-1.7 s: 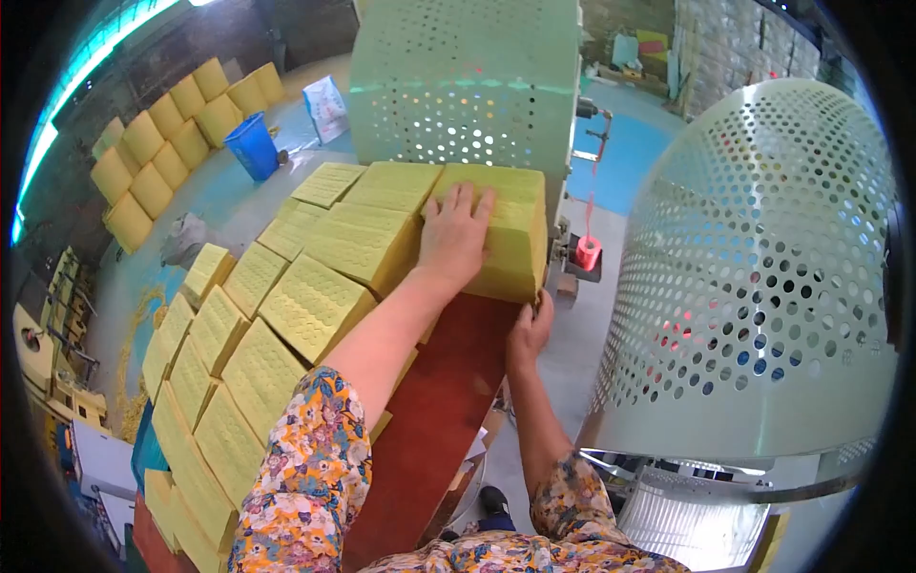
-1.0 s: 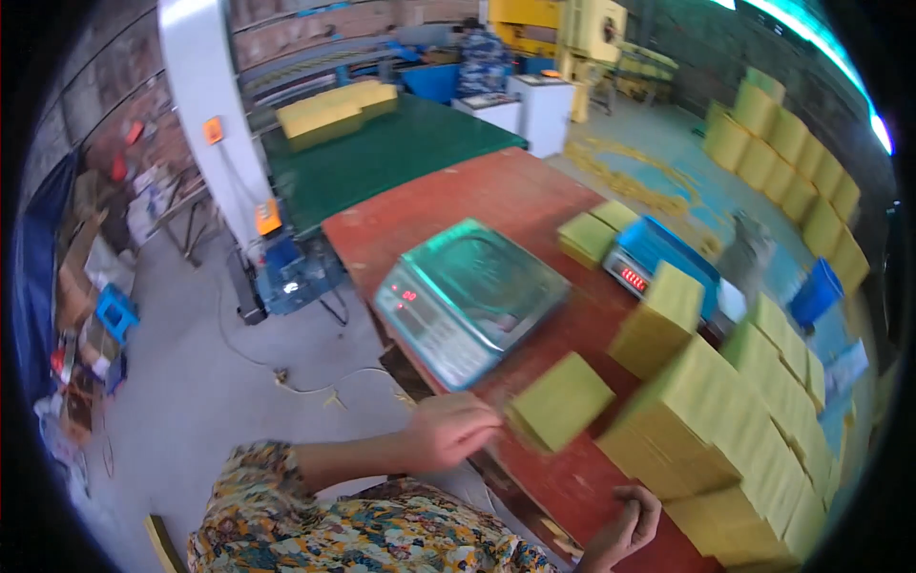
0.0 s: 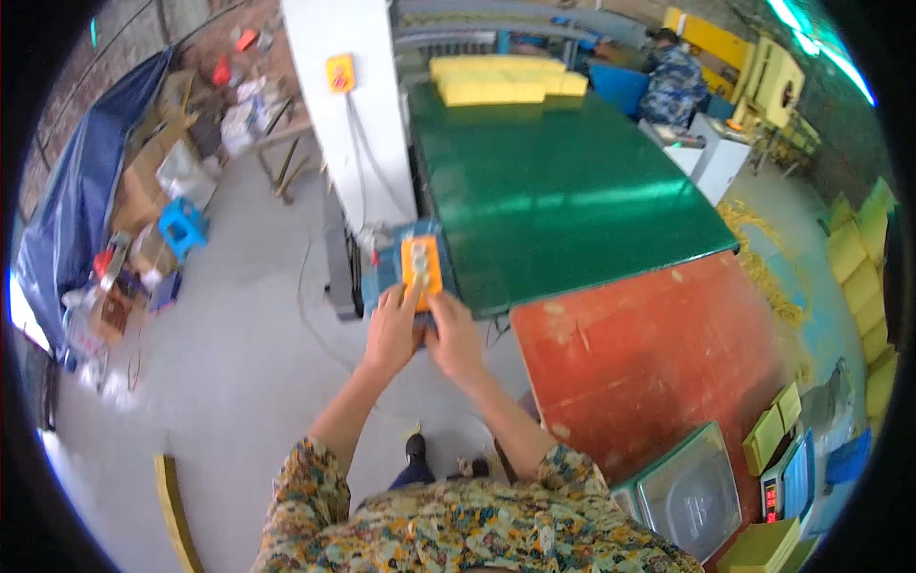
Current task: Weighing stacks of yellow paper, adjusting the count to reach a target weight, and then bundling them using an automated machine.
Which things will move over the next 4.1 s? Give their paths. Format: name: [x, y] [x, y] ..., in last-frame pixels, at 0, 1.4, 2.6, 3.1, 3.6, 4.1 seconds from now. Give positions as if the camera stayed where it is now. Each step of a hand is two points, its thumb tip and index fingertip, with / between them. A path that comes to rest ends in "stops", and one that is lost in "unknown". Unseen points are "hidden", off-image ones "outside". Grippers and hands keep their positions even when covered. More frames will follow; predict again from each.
left hand: [421, 315]/[416, 274] [396, 286]/[404, 263] stops
right hand: [437, 313]/[437, 281] [406, 282]/[409, 256] [408, 284]/[413, 258] unknown

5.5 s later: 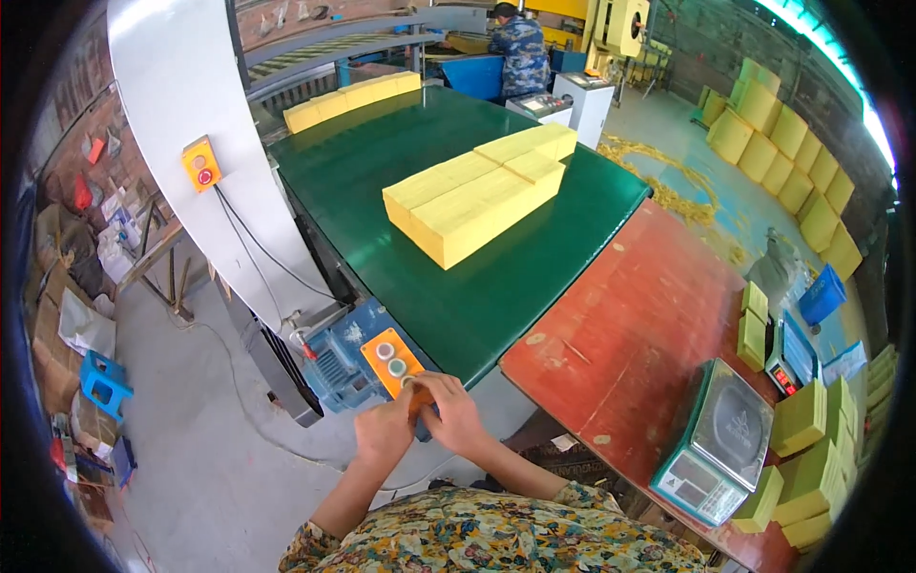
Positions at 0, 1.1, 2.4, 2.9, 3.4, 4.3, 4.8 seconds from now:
yellow paper stack: [461, 229] [461, 229] [461, 229] [461, 229] [461, 229] [596, 399] [655, 379]
left hand: [412, 412]/[408, 385] [405, 402]/[400, 377] [402, 400]/[401, 376] [395, 393]/[400, 368] [488, 380]/[495, 349] [635, 388]/[649, 367] [651, 378]/[650, 364]

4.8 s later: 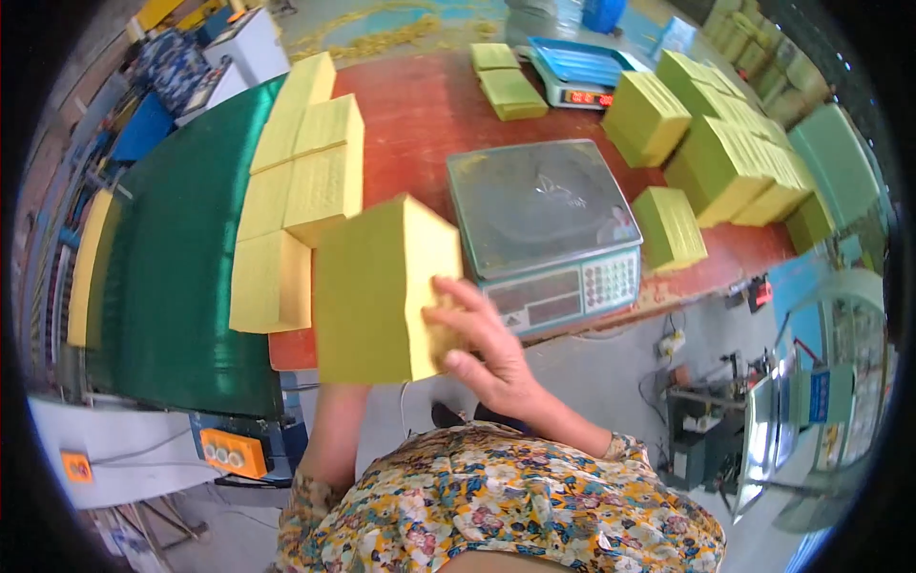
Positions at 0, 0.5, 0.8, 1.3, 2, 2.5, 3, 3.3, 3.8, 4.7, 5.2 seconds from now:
yellow paper stack: [386, 294] [547, 136] [565, 164] [556, 168] [556, 168] [556, 168] [556, 168] [556, 168] [556, 168] [559, 199] [563, 194]
yellow paper stack: [323, 193] [323, 193] [323, 193] [331, 202] [376, 332] [377, 359] [395, 290] [558, 97] [570, 101] [563, 109] [571, 100]
left hand: [371, 309]/[369, 282] [516, 156]/[527, 144] [500, 211]/[527, 220] [356, 192]/[313, 174] [345, 390]/[319, 362] [345, 388]/[349, 367] [354, 356]/[357, 325] [519, 64]/[528, 86] [559, 68]/[547, 92] [530, 119]/[534, 119] [541, 124]/[540, 125]
right hand: [445, 358]/[430, 317] [581, 137]/[570, 111] [598, 180]/[583, 152] [575, 222]/[564, 190] [397, 322]/[398, 290] [401, 371]/[412, 341] [491, 288]/[476, 271] [620, 92]/[591, 96] [609, 105]/[591, 109] [607, 116]/[580, 111] [632, 147]/[605, 135]

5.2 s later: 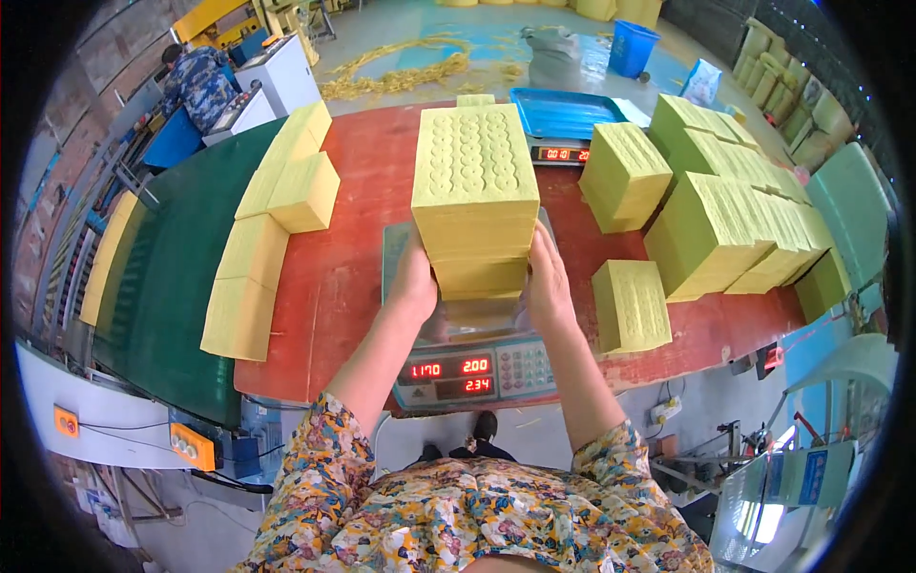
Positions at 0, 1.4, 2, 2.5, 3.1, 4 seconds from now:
thin bunch of yellow paper sheets: hidden hidden [645, 287] [645, 287] [666, 281] [509, 133]
left hand: [429, 212]/[448, 206] [362, 391]/[379, 389] [637, 346]/[640, 335] [636, 324]/[639, 313] [661, 316]/[663, 313] [434, 157]/[442, 187]
right hand: [538, 232]/[522, 214] [504, 417]/[497, 403] [671, 367]/[667, 354] [696, 343]/[691, 332] [700, 346]/[694, 337] [580, 185]/[577, 154]

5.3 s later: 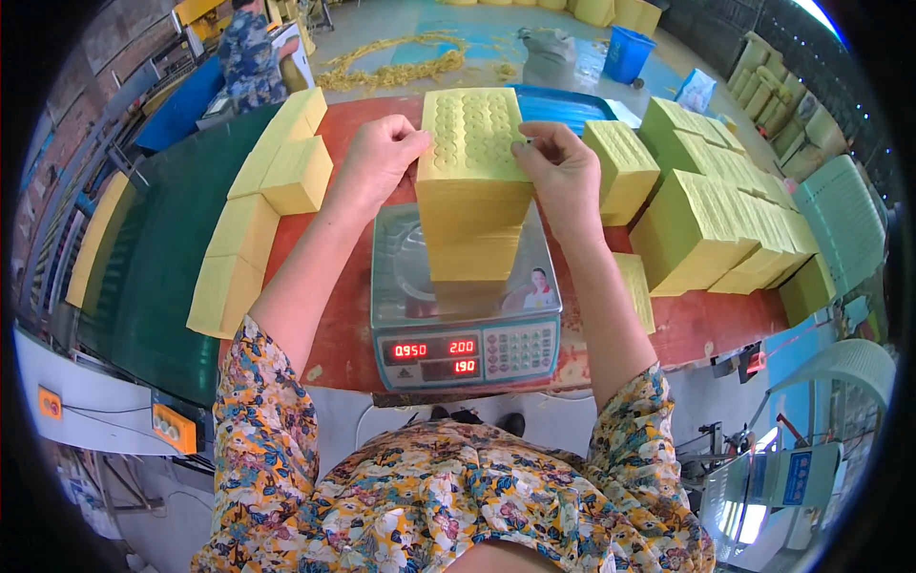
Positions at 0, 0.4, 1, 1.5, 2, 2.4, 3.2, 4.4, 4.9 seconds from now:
thin bunch of yellow paper sheets: hidden hidden hidden hidden [611, 281] [611, 281] [632, 293] [423, 127] [434, 135]
left hand: [433, 132]/[421, 153] [376, 188]/[380, 207] [351, 260]/[365, 272] [344, 258]/[356, 272] [504, 267]/[508, 278] [622, 334]/[622, 315] [617, 337]/[618, 333] [382, 121]/[378, 141] [393, 132]/[381, 153]
right hand: [517, 149]/[524, 132] [557, 193]/[551, 187] [513, 273]/[509, 266] [509, 272]/[502, 266] [577, 284]/[575, 274] [672, 350]/[670, 341] [662, 335]/[657, 329] [469, 131]/[475, 106] [481, 138]/[485, 116]

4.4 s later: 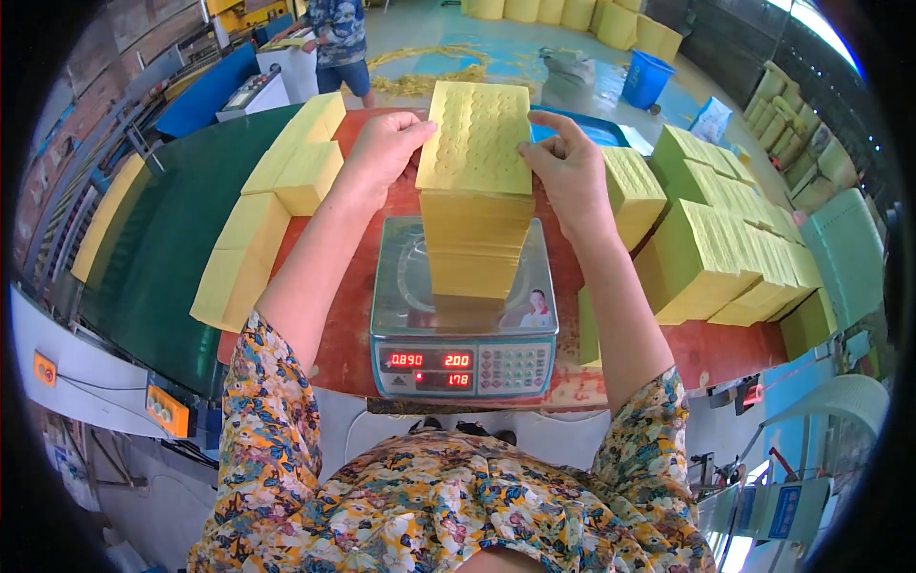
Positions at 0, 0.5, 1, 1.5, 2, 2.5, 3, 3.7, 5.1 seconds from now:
yellow paper stack: [474, 274] [474, 274] [474, 274] [474, 274] [474, 274] [474, 274] [459, 275] [503, 327] [737, 368]
yellow paper stack: [475, 212] [475, 212] [475, 212] [475, 212] [475, 212] [475, 212] [456, 210] [510, 261] [769, 341]
thin bunch of yellow paper sheets: [477, 138] [489, 148] [480, 150] [477, 158] [471, 157] [466, 157] [462, 156] [504, 211] [771, 329]
left hand: [436, 124]/[430, 145] [446, 137]/[430, 157] [437, 142]/[421, 161] [383, 182]/[384, 208] [378, 270]/[386, 293] [372, 262]/[385, 280] [415, 213]/[429, 205] [445, 234]/[465, 225] [789, 328]/[779, 321]
right hand: [524, 149]/[531, 125] [536, 157]/[541, 136] [529, 160]/[532, 147] [550, 191]/[545, 185] [516, 281]/[510, 274] [517, 280]/[511, 272] [515, 246]/[506, 232] [576, 312]/[573, 292] [762, 382]/[749, 371]

